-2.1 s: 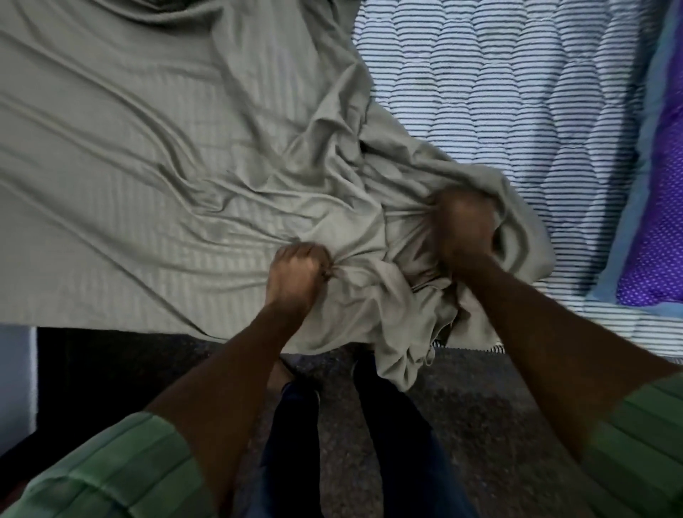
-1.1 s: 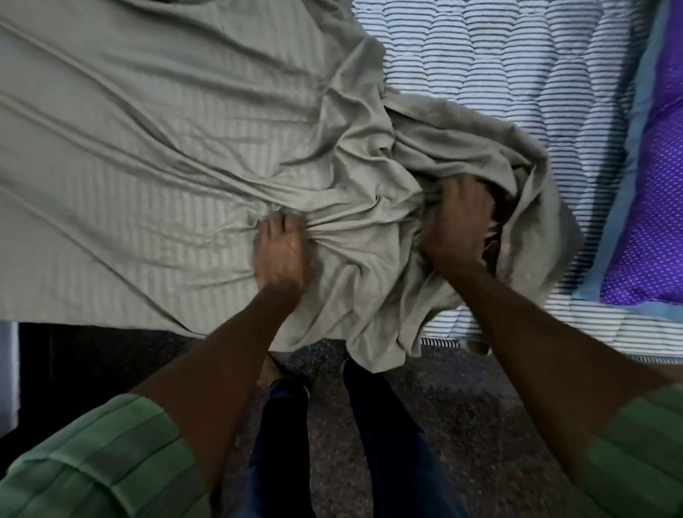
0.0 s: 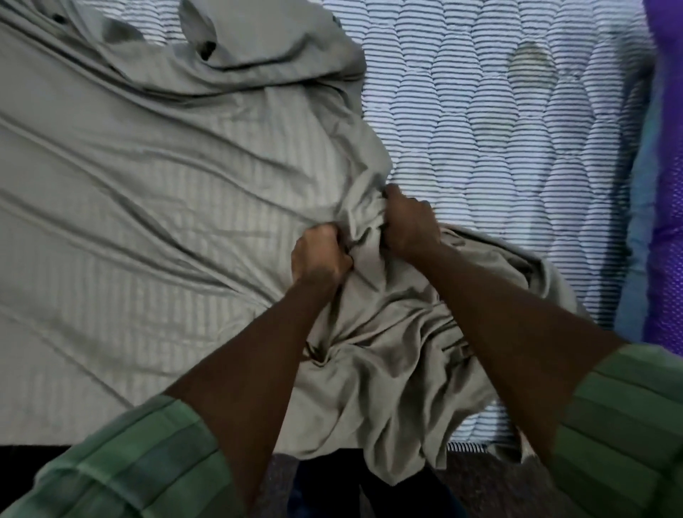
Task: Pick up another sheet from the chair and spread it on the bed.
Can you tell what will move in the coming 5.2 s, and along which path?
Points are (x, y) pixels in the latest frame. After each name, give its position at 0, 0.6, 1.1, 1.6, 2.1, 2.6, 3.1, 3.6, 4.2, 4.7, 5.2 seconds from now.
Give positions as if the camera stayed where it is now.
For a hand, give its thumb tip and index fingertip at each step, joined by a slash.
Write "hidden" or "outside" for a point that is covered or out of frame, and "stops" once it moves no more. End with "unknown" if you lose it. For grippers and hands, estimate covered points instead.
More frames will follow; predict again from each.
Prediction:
beige striped bed sheet: (235, 230) (245, 223) (266, 222) (269, 210) (279, 197) (256, 170) (256, 154) (202, 129) (189, 96) (206, 101) (248, 106)
left hand: (343, 250)/(339, 243) (372, 214)/(352, 178) (312, 194)/(310, 204) (363, 162)/(364, 165) (368, 151)/(361, 155) (353, 120)/(348, 89) (369, 120)/(366, 91) (323, 90)/(313, 35) (315, 53)/(308, 10) (328, 49)/(324, 31) (354, 84)/(350, 61)
right hand: (384, 226)/(385, 203) (403, 189)/(440, 143) (452, 172)/(452, 177) (400, 161)/(409, 160) (491, 135)/(541, 82) (514, 82)/(550, 57) (451, 69)/(474, 26) (360, 46)/(360, 34) outside outside (402, 41)/outside

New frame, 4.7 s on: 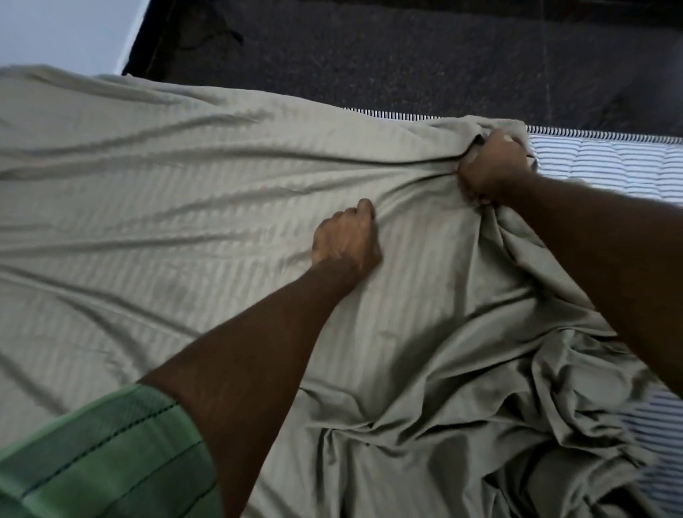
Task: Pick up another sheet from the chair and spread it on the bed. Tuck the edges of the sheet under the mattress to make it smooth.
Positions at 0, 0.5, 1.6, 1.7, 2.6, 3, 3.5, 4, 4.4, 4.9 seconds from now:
beige striped bed sheet: (235, 272) (278, 283) (286, 490) outside outside outside (432, 516) (477, 468) (474, 456) (485, 427)
left hand: (368, 231)/(365, 212) (395, 269)/(391, 242) outside outside outside outside outside/(633, 467) outside/(675, 400) outside outside
right hand: (469, 165)/(499, 144) (448, 225)/(458, 176) outside outside outside outside (630, 409)/(606, 382) (680, 301)/(644, 274) (674, 270)/(649, 247) outside/(668, 274)

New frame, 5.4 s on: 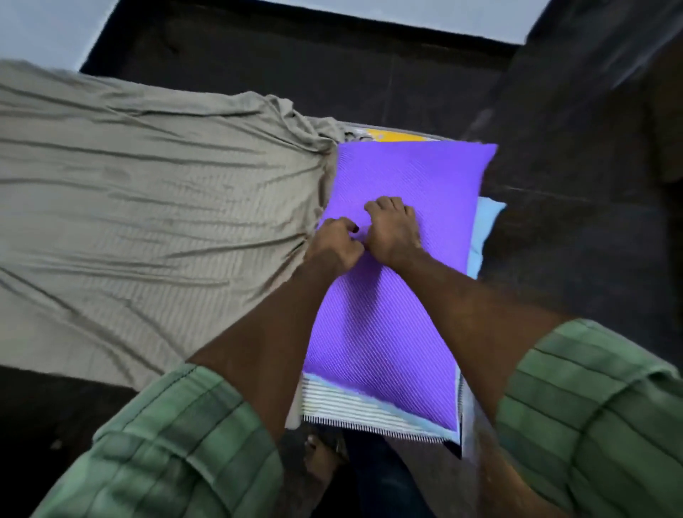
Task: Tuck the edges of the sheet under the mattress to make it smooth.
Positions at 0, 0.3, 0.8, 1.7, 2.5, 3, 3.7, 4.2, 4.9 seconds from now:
beige striped bed sheet: (139, 214) (139, 214) (139, 214) (139, 214) (139, 214) (139, 214) (163, 373) (293, 361) (352, 367)
purple dotted pillow: (395, 272) (379, 265) (395, 272) (347, 250) (140, 284) stops
light blue pillow: (480, 230) (480, 230) (506, 214) hidden (212, 261) stops
left hand: (358, 245)/(356, 236) (354, 264)/(322, 260) (399, 282)/(348, 258) (295, 251)/(282, 229) (152, 257)/(146, 241) (202, 251)/(196, 232) (298, 373)/(288, 355) (379, 410)/(373, 404) (416, 405)/(407, 416)
right hand: (363, 234)/(370, 211) (410, 277)/(432, 242) (437, 298)/(482, 290) (373, 258)/(411, 265) (158, 272)/(156, 240) (205, 280)/(209, 256) (314, 359)/(291, 343) (375, 389)/(383, 385) (423, 380)/(426, 369)

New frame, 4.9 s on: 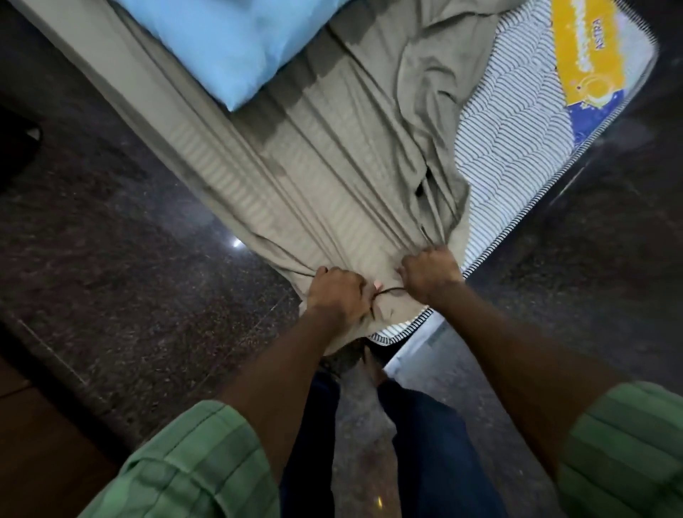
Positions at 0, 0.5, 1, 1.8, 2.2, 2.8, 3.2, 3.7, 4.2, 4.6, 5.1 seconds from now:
beige striped bed sheet: (331, 160) (298, 155) (317, 168) (319, 177) (319, 190) (338, 157) (364, 138) (374, 129) (364, 140) (358, 149) (359, 138)
left hand: (374, 280)/(356, 289) (470, 217)/(443, 200) (495, 214)/(472, 207) (532, 115)/(522, 108) (559, 74)/(538, 80) (616, 67)/(592, 57) (665, 41)/(645, 66) outside/(645, 52) (657, 88)/(636, 69) (601, 149)/(589, 141) (529, 215)/(499, 183)
right hand: (399, 266)/(410, 263) (464, 194)/(442, 178) (508, 173)/(500, 168) (539, 101)/(553, 103) (566, 24)/(547, 28) (613, 17)/outside (674, 34)/(652, 23) outside/(664, 35) (681, 41)/(664, 34) (623, 138)/(593, 119) (584, 188)/(549, 147)

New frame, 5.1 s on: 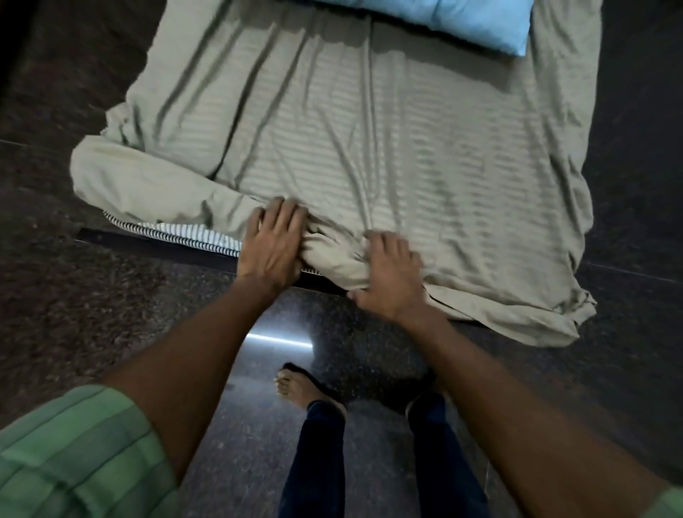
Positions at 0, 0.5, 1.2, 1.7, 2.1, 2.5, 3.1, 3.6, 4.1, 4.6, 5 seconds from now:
beige striped bed sheet: (352, 150) (344, 139) (279, 124) (226, 107) (214, 62) outside stops
left hand: (292, 261)/(298, 210) (230, 271)/(239, 252) (117, 210)/(122, 187) (64, 231)/(74, 211) (36, 212)/(53, 188) outside outside outside outside outside outside
right hand: (350, 298)/(367, 240) (265, 275)/(273, 261) (126, 217)/(131, 199) (93, 252)/(102, 236) (86, 219)/(113, 203) outside/(44, 135) outside outside outside outside outside

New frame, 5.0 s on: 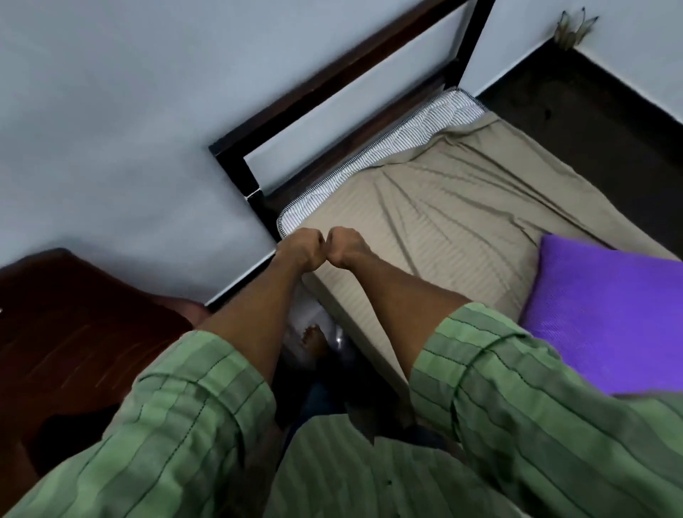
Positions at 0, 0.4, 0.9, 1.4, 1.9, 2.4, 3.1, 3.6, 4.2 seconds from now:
beige striped bed sheet: (480, 235) (480, 235) (395, 213) (394, 211) (379, 197) (387, 213) (371, 252) (372, 230) (363, 239)
left hand: (325, 251)/(321, 251) (306, 234)/(296, 219) (301, 221)/(296, 219) (296, 232)/(282, 236) (275, 225)/(276, 235) (291, 232)/(281, 230) (295, 211)/(293, 210) (281, 239)/(282, 242) (282, 253)/(285, 257)
right hand: (322, 244)/(332, 247) (324, 225)/(338, 228) (312, 210)/(315, 221) (341, 208)/(358, 214) (327, 178)/(322, 186) (335, 204)/(363, 212) (342, 176)/(336, 176) (292, 222)/(302, 222) (291, 261)/(288, 248)

